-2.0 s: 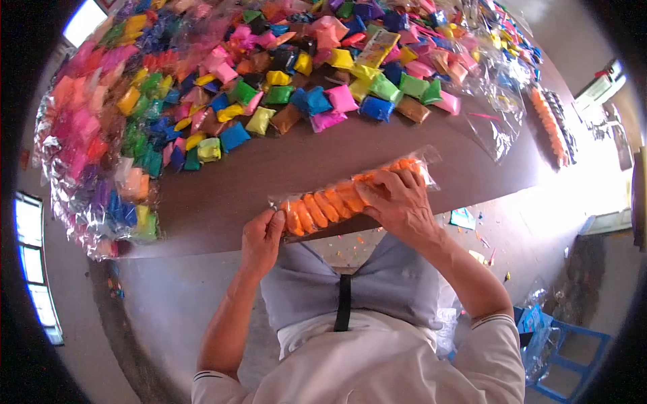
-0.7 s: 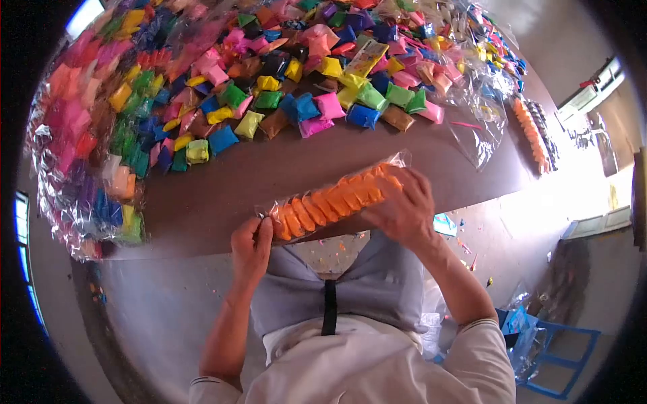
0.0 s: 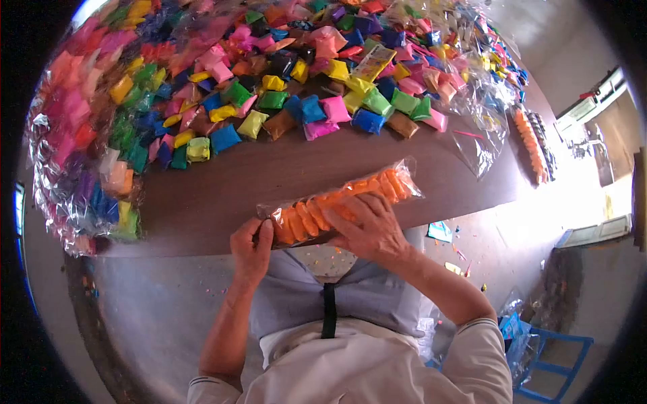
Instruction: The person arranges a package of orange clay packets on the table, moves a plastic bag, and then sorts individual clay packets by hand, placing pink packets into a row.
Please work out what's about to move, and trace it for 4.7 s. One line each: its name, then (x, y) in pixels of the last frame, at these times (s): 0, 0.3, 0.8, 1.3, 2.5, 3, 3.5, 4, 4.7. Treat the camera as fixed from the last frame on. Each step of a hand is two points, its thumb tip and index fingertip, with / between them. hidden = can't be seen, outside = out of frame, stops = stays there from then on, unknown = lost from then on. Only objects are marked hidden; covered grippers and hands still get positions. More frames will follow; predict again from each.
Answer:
clear package of orange clay packets: (341, 205) (342, 204) (356, 189) (371, 184) (372, 191) (372, 191) (372, 191) (374, 189) (457, 182)
clear plastic bag: (479, 137) (479, 137) (479, 137) (479, 137) (481, 106) (465, 60) (364, 20) hidden hidden
left hand: (268, 222)/(266, 232) (265, 221)/(261, 232) (250, 207)/(256, 227) (253, 214)/(258, 231) (266, 215)/(261, 231) (267, 217)/(265, 228) (267, 219)/(264, 230) (273, 215)/(268, 225) (272, 215)/(268, 223)
right hand: (338, 240)/(328, 211) (338, 228)/(322, 210) (339, 200)/(328, 183) (354, 155)/(350, 153) (483, 114)/(501, 118) (489, 86)/(486, 85) (395, 44)/(412, 34) (379, 207)/(372, 174) (466, 205)/(468, 177)

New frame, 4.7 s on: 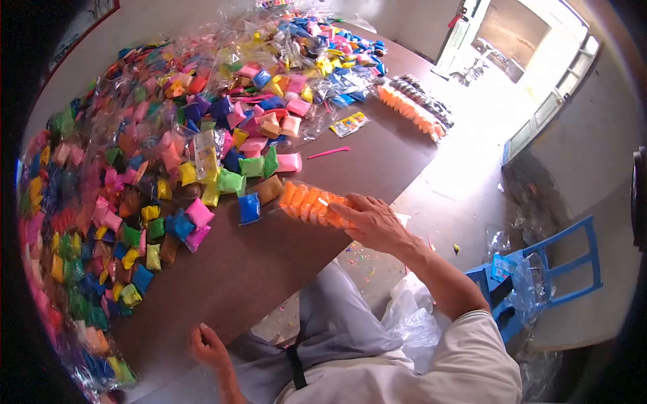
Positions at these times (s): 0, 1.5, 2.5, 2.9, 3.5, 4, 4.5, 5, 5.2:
clear package of orange clay packets: (334, 210) (399, 109) (400, 117) stops
left hand: (201, 325)/(204, 331) (199, 323)/(206, 336) (204, 327)/(206, 334) (203, 326)/(205, 334) (207, 329)/(205, 335) (205, 328)/(203, 335) (206, 329)/(207, 336) (200, 327)/(199, 335) (168, 319)/(170, 329)
right hand: (350, 229)/(334, 205) (383, 114)/(389, 94) (363, 112)/(363, 111) (304, 142)/(303, 137) (243, 215)/(241, 209) (250, 172)/(252, 156) (252, 172)/(254, 162) (268, 161)/(269, 155) (274, 160)/(275, 155)

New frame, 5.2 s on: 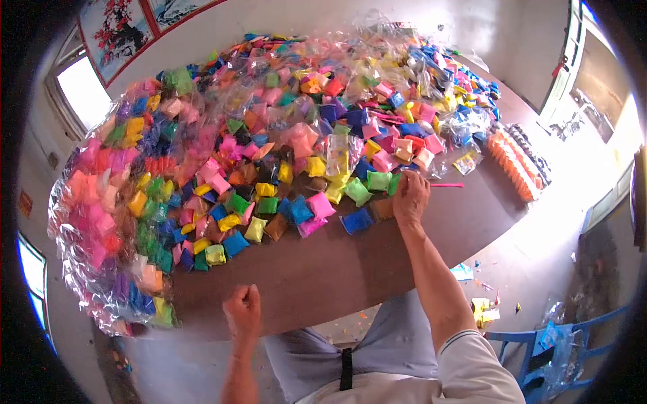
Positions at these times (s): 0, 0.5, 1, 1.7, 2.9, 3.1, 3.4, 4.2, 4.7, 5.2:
crumpled clear plastic bag: hidden (249, 102) (249, 102) (241, 107) (358, 65) (414, 62) (426, 70) (425, 106) (442, 105) (430, 105)
left hand: (255, 288)/(251, 297) (240, 275)/(234, 283) (241, 276)/(236, 283) (242, 275)/(236, 280) (242, 280)/(238, 288) (241, 277)/(236, 285) stops
right hand: (404, 179)/(405, 174) (404, 174)/(407, 173) (337, 151)/(354, 126) (262, 87)/(267, 78) (382, 74)/(389, 77) (437, 81)/(444, 85) (454, 101)/(456, 98) (365, 176)/(367, 137) (417, 151)/(422, 126) (372, 138)/(376, 111)

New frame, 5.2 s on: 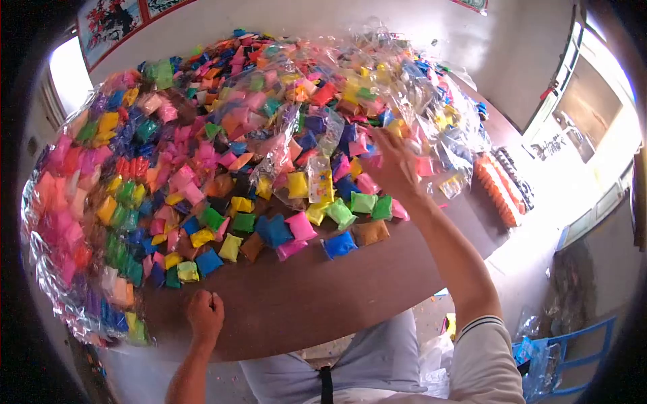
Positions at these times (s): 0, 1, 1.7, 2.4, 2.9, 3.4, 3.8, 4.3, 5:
crumpled clear plastic bag: (430, 131) (430, 105) (419, 114) (419, 114) (419, 114) hidden hidden hidden hidden
clear plastic wrapper: hidden (256, 108) (256, 108) (238, 122) (259, 114) (405, 74) (527, 112) (476, 135) (479, 62)
right hand: (363, 160)/(370, 131) (419, 131)/(425, 125) (294, 118)/(311, 96) (244, 137)/(251, 135) (277, 125)/(282, 125) (416, 68)/(439, 61) (540, 148)/(541, 145) (501, 154)/(503, 153) (494, 79)/(492, 79)

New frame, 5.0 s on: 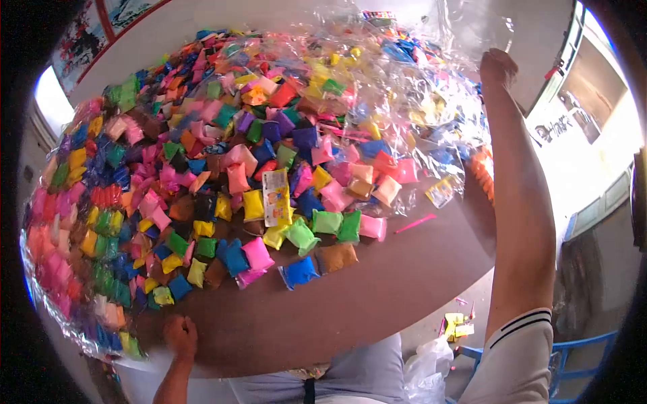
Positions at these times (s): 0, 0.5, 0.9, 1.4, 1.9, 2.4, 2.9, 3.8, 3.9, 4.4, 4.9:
clear plastic wrapper: (470, 35) (411, 59) (407, 75) hidden hidden hidden hidden hidden hidden hidden hidden
clear plastic sleeve: (278, 66) (278, 66) (278, 66) (217, 96) (197, 79) (387, 52) (365, 52) (365, 52) hidden hidden hidden
left hand: (186, 319)/(183, 328) (187, 321)/(184, 327) (188, 320)/(184, 327) (190, 319)/(186, 327) (193, 323)/(190, 331) (189, 320)/(185, 327) (191, 321)/(187, 326) (186, 315)/(184, 323) (188, 307)/(185, 315) (191, 299)/(189, 303) (191, 299)/(190, 305)
right hand: (492, 57)/(489, 57) (444, 50)/(448, 54) (441, 10)/(463, 14) (212, 130)/(211, 102) (183, 86)/(196, 55) (389, 60)/(399, 63) (267, 31)/(275, 27) (221, 233)/(216, 211) (222, 233)/(215, 211) (178, 265)/(180, 262) (183, 258)/(186, 241)

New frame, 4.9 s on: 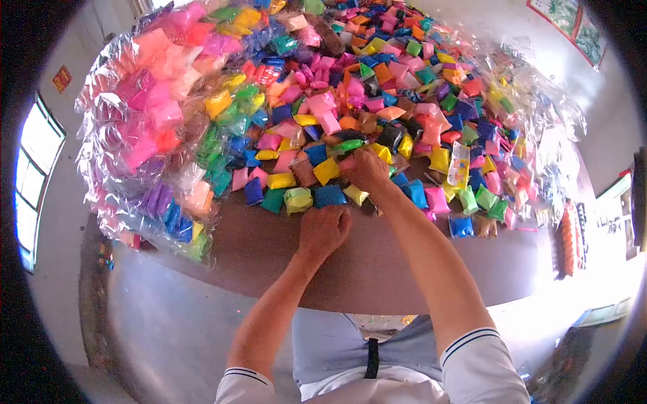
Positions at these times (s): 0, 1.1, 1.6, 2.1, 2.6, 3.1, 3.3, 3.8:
pink clay packet: (347, 165) (382, 241) (377, 241) (376, 242) (376, 240) (375, 239) stops
left hand: (348, 213)/(340, 219) (363, 248)/(354, 248) (377, 252)/(370, 254) stops
right hand: (343, 171)/(354, 157) (384, 244)/(385, 225) (381, 242)/(375, 234) (392, 234)/(384, 234) (382, 244)/(378, 246) (386, 240)/(381, 249) (383, 245)/(382, 251) (380, 246)/(381, 245)

